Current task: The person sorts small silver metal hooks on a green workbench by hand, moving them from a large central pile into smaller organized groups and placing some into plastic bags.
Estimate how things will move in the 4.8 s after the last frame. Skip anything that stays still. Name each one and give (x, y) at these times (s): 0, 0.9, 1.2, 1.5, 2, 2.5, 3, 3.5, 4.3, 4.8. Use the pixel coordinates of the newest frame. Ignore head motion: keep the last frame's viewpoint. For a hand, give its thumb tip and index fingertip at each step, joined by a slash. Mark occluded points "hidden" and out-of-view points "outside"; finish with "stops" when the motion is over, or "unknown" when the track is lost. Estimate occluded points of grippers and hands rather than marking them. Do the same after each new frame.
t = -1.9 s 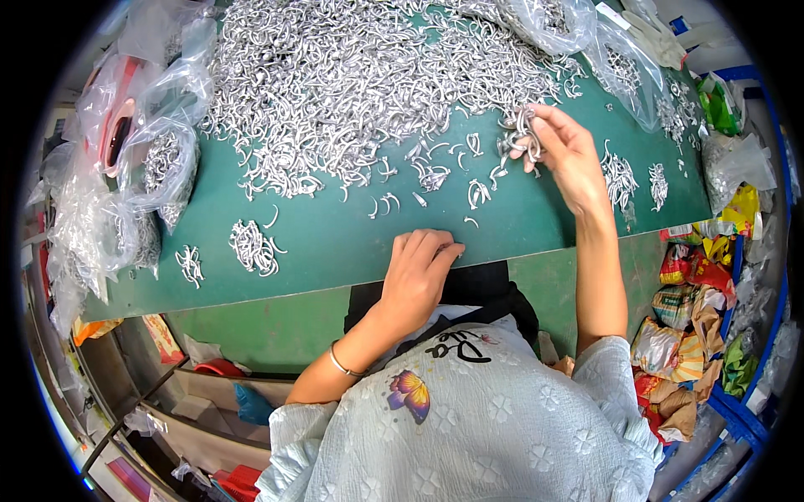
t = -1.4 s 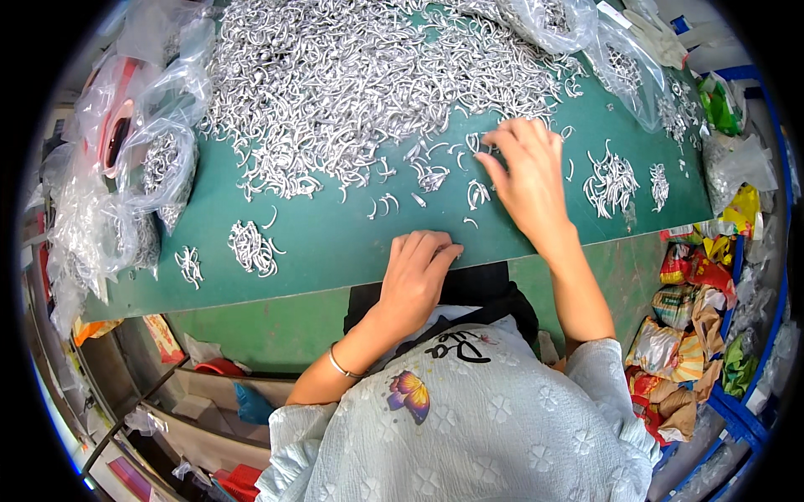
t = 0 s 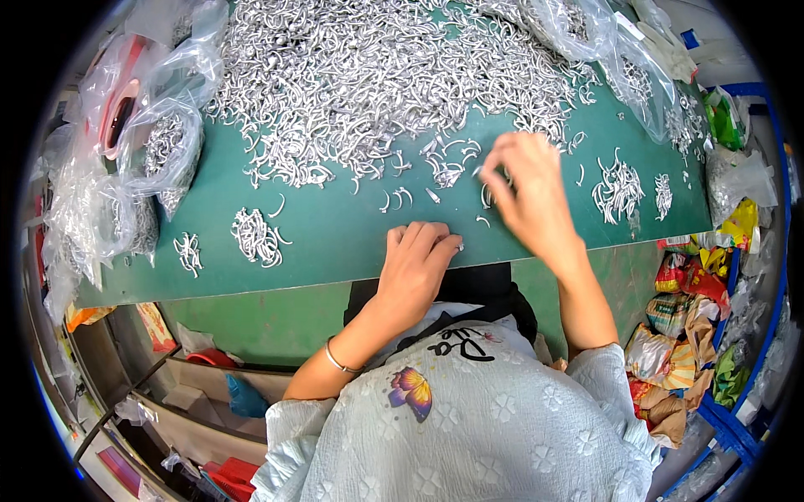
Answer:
small bunch of silver metal hooks: (459, 247) (462, 249) (461, 245) (460, 245) (461, 242) (461, 246) (452, 243) (454, 243) (436, 249) (419, 250)
left hand: (445, 256)/(456, 238) (450, 257)/(462, 241) (454, 250)/(464, 228) (452, 256)/(461, 235) (453, 254)/(465, 233) (454, 256)/(461, 238) (453, 258)/(460, 234) (452, 258)/(460, 239) (433, 261)/(440, 239) (396, 247)/(397, 219)
right hand: (484, 177)/(488, 171) (465, 204)/(473, 204) (499, 165)/(503, 156) (508, 148)/(513, 144) (452, 179)/(452, 161) (460, 148)/(460, 140) (457, 194)/(457, 188) (521, 179)/(529, 179) (492, 199)/(500, 199) (426, 266)/(416, 228)

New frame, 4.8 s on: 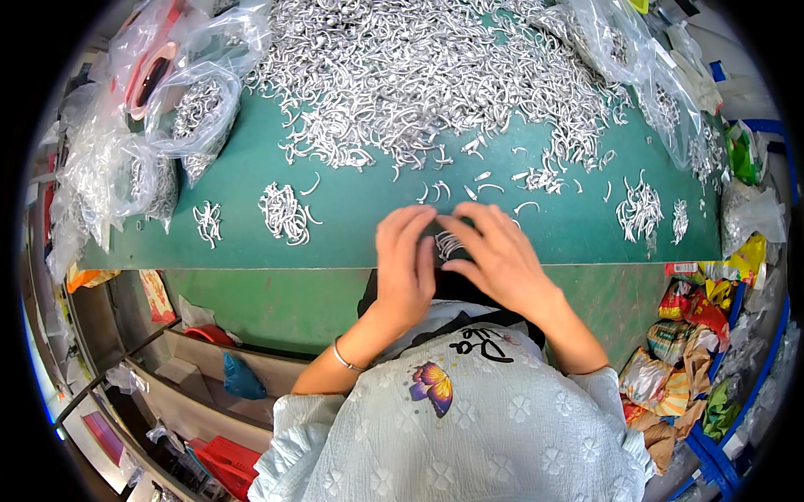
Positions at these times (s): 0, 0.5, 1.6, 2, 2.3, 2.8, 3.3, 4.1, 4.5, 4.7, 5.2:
handful of silver metal hooks: hidden hidden (488, 185) (569, 151) (573, 144) hidden hidden hidden hidden hidden hidden
left hand: (426, 239)/(431, 211) (421, 238)/(431, 220) (449, 232)/(460, 200) (448, 226)/(459, 190) (460, 202)/(478, 173) (420, 197)/(433, 177) (471, 245)/(479, 225) (461, 253)/(471, 238) (459, 250)/(470, 236) (456, 251)/(467, 239) (453, 255)/(465, 234)
right hand: (451, 261)/(448, 222) (540, 234)/(552, 225) (484, 190)/(486, 171) (585, 147)/(570, 129) (563, 168)/(566, 151) (562, 197)/(567, 195) (517, 191)/(519, 180) (484, 221)/(486, 213) (498, 175)/(507, 167) (495, 174)/(504, 165) (483, 184)/(489, 177)

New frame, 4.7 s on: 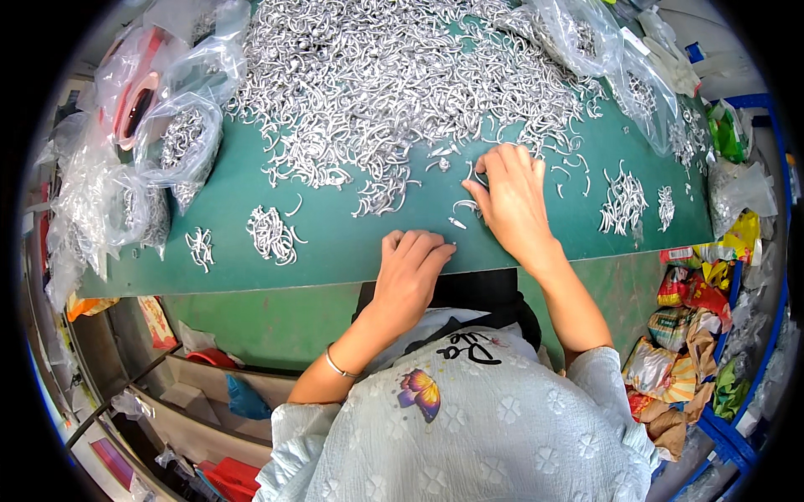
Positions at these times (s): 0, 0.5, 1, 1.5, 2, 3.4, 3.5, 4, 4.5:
small bunch of silver metal hooks: (452, 245) (448, 248) (447, 239) (449, 246) (446, 250) (462, 258) stops
left hand: (441, 260)/(450, 248) (438, 264)/(448, 242) (438, 262)/(446, 243) (439, 259)/(450, 236) (438, 260)/(446, 242) (452, 269)/(465, 253) (454, 269)/(467, 253) (452, 268)/(464, 251) (452, 266)/(462, 247)
right hand: (473, 181)/(481, 172) (462, 192)/(467, 185) (484, 185)/(490, 179) (470, 226)/(473, 213) (510, 194)/(514, 179) (582, 186)/(587, 175) (615, 195)/(620, 189) (609, 203)/(616, 200) (577, 196)/(581, 194)

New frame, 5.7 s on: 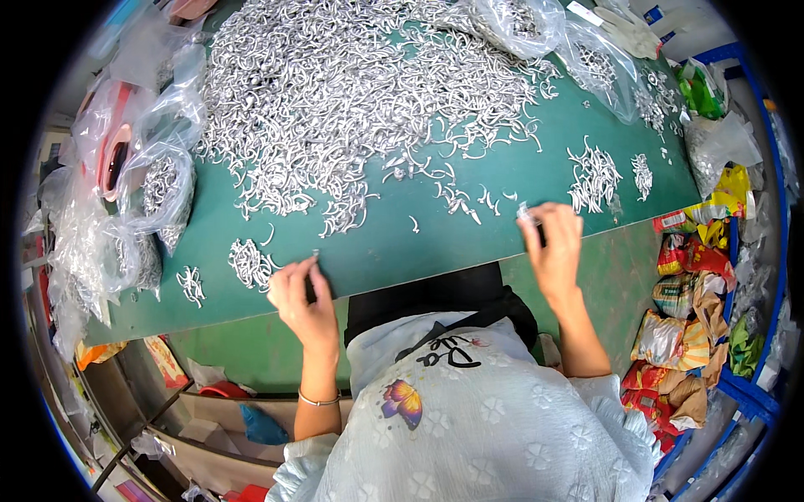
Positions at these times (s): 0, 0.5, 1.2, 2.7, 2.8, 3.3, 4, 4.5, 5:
left hand: (313, 268)/(311, 258) (382, 251)/(389, 228) (419, 244)/(428, 210) (417, 247)/(427, 227) (415, 248)/(426, 226) (408, 236)/(409, 214) (406, 272)/(411, 249) (383, 259)/(383, 245) (387, 280)/(386, 263)
right hand: (520, 222)/(531, 215) (502, 150)/(508, 144) (441, 222)/(444, 213) (473, 166)/(473, 154) (479, 167)/(476, 154) (493, 163)/(493, 148) (436, 234)/(436, 223) (437, 216)/(442, 210) (394, 257)/(396, 250)

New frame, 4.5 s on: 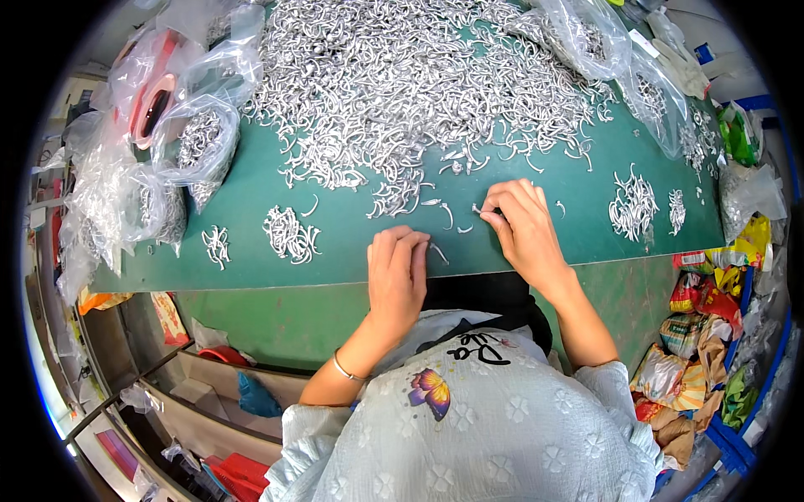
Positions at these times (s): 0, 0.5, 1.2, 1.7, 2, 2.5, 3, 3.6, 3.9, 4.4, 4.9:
small bunch of silver metal hooks: hidden (422, 253) (430, 256) (437, 260) (447, 255) (435, 253) (437, 257) (434, 253) (436, 253) (437, 255) (443, 257)
left hand: (424, 250)/(427, 235) (423, 271)/(426, 253) (423, 262)/(428, 240) (431, 266)/(436, 249) (434, 264)/(445, 245) (433, 269)/(439, 255) (431, 264)/(431, 243) (427, 264)/(432, 242) (428, 261)/(433, 241) (434, 267)/(437, 243) (437, 263)/(439, 246)
right hand: (485, 215)/(491, 211) (435, 249)/(439, 242) (456, 229)/(454, 221) (455, 229)/(461, 224) (500, 168)/(501, 156) (450, 223)/(449, 216) (456, 230)/(461, 225) (501, 228)/(507, 217) (491, 167)/(498, 155) (453, 236)/(453, 225) (491, 173)/(493, 161)

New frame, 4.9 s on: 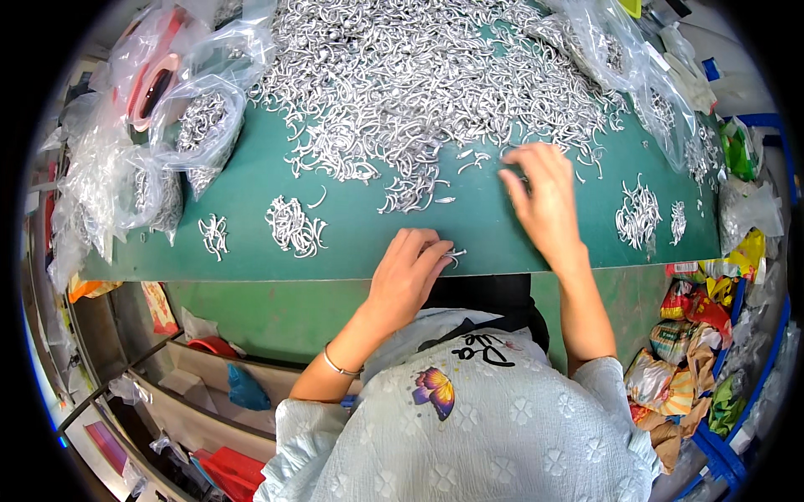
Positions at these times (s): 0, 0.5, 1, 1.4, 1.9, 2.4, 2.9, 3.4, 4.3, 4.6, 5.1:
small bunch of silver metal hooks: (452, 256) (447, 257) (443, 254) (391, 245) (320, 221) hidden hidden hidden hidden hidden hidden
handful of silver metal hooks: hidden hidden hidden hidden hidden hidden hidden (408, 126) (447, 134) (450, 119) (457, 81)
left hand: (445, 262)/(450, 244) (439, 261)/(443, 245) (435, 258)/(438, 244) (386, 253)/(384, 239) (328, 223)/(315, 208) (324, 206)/(315, 197) (311, 189)/(299, 173) (378, 140)/(336, 121) (444, 176)/(434, 130) (441, 149)/(436, 107) (437, 103)/(437, 66)
right hand: (505, 174)/(509, 163) (601, 187)/(606, 185) (641, 207)/(645, 205) (553, 212)/(554, 201) (544, 212)/(545, 201) (382, 209)/(363, 179) (477, 157)/(465, 148) (434, 139)/(425, 103) (452, 156)/(441, 95) (461, 136)/(460, 93) (457, 92)/(469, 70)

